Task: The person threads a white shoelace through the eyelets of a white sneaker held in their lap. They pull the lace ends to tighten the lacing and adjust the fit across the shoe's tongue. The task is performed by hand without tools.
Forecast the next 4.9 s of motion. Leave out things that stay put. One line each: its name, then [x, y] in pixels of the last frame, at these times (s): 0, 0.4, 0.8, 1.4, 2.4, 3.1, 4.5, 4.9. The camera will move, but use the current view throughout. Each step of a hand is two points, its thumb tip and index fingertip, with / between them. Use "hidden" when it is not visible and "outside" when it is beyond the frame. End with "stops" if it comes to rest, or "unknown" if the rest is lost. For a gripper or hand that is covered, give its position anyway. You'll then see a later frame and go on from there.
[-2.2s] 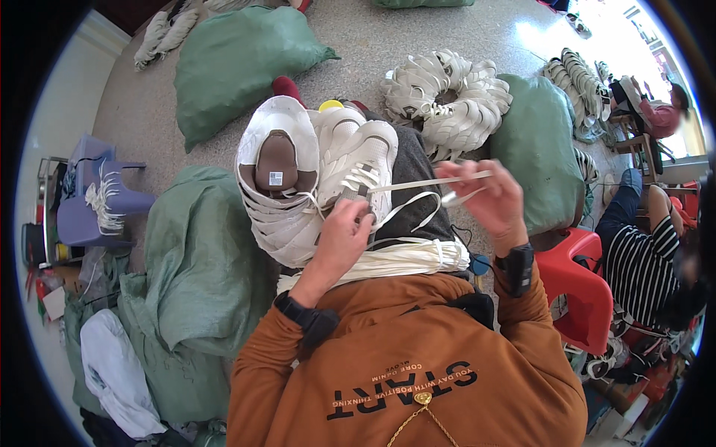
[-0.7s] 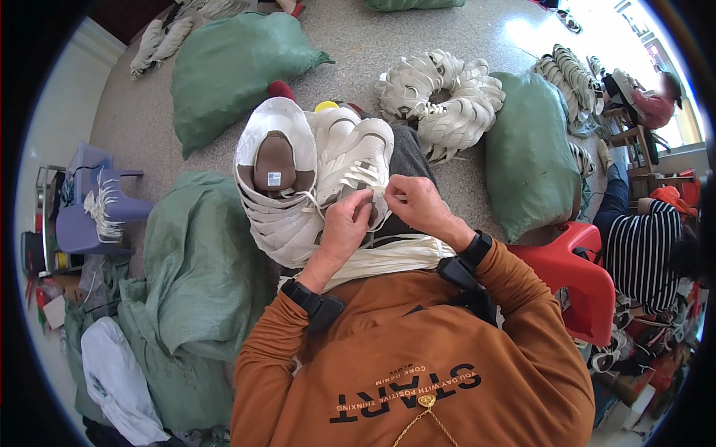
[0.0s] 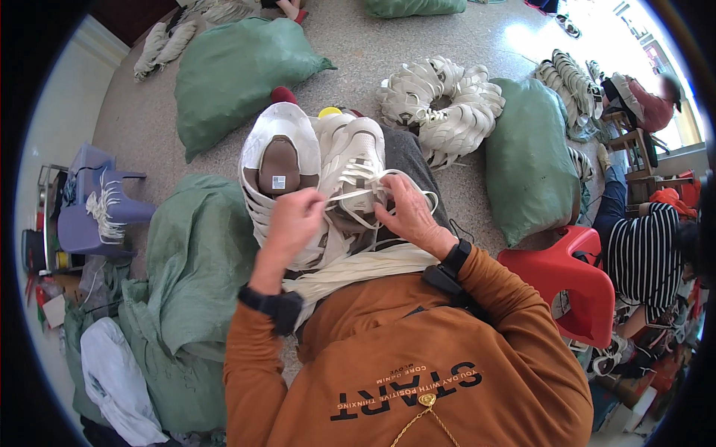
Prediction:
white shoelace: [360, 192] [359, 192] [351, 192] [360, 198] [340, 191] [342, 192] [353, 188] [351, 198]
left hand: [325, 203]/[324, 201] [333, 201]/[337, 201] [273, 177]/[280, 184] [333, 215]/[332, 204] [255, 191]/[255, 179] [327, 203]/[330, 196] [349, 224]/[345, 198] [334, 216]/[337, 201]
right hand: [376, 207]/[384, 184] [382, 181]/[388, 179] [381, 201]/[385, 192] [385, 210]/[385, 195] [369, 243]/[372, 237] [357, 255]/[363, 251] [364, 287]/[372, 282] [364, 285]/[367, 281]

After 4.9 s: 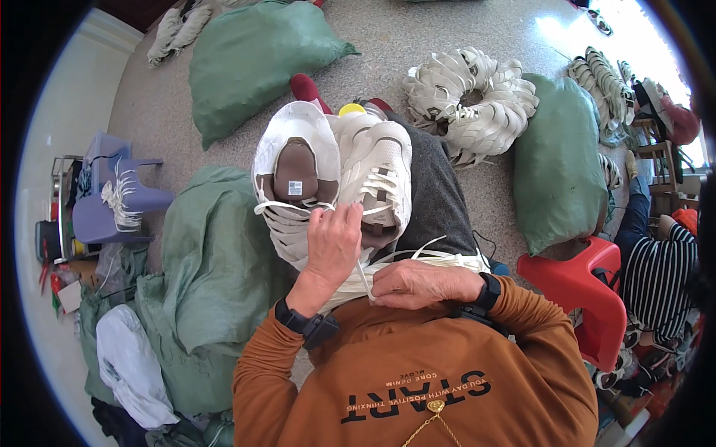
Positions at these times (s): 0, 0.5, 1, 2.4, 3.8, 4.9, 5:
white shoelace: [373, 208] [376, 216] [377, 214] [383, 200] [385, 196] [380, 202] [381, 201]
left hand: [354, 225]/[358, 210] [379, 272]/[383, 265] [371, 200]/[369, 193] [266, 210]/[257, 192] [385, 218]/[391, 207] [373, 220]/[372, 213] [377, 222]/[375, 214]
right hand: [381, 302]/[384, 296] [379, 217]/[373, 217] [393, 257]/[397, 252] [574, 199]/[564, 200] [405, 212]/[410, 208] [412, 221]/[414, 224] [411, 222]/[416, 225]

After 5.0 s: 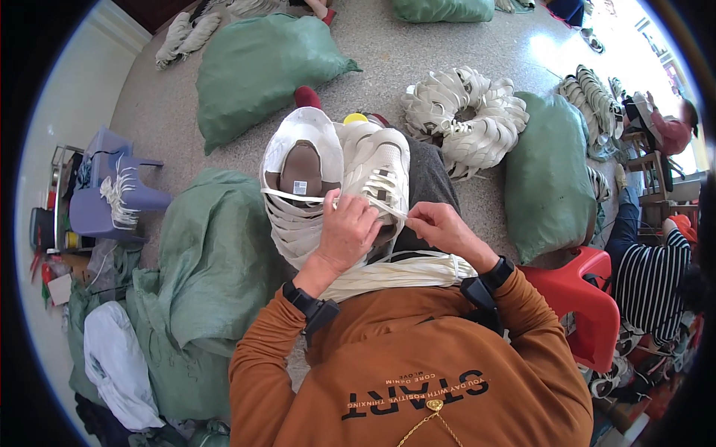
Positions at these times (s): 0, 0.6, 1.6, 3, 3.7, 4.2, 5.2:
white shoelace: [380, 203] [368, 204] [380, 191] [385, 198] [392, 192] [382, 187] [338, 179]
left hand: [376, 223]/[375, 215] [327, 226]/[330, 223] [359, 200]/[357, 184] [374, 206]/[377, 197] [388, 201]/[391, 190] [363, 190]/[370, 179] [187, 155]/[191, 140]
right hand: [409, 224]/[413, 228] [397, 219]/[402, 210] [401, 200]/[400, 175] [398, 205]/[398, 177] [398, 209]/[399, 177] [394, 206]/[397, 175] [369, 188]/[363, 169]

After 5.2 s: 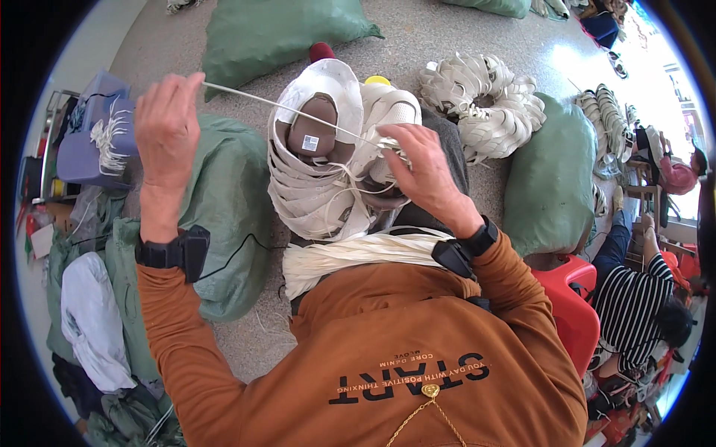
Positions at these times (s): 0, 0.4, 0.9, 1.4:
white shoelace: [360, 139] [391, 146] [386, 131] [384, 134]
left hand: [192, 90]/[200, 74] [264, 119]/[260, 121] [370, 154]/[367, 152] [367, 154]/[367, 155]
right hand: [388, 154]/[385, 133] [412, 120]/[408, 117] [392, 83]/[384, 70] [369, 74]/[363, 61]

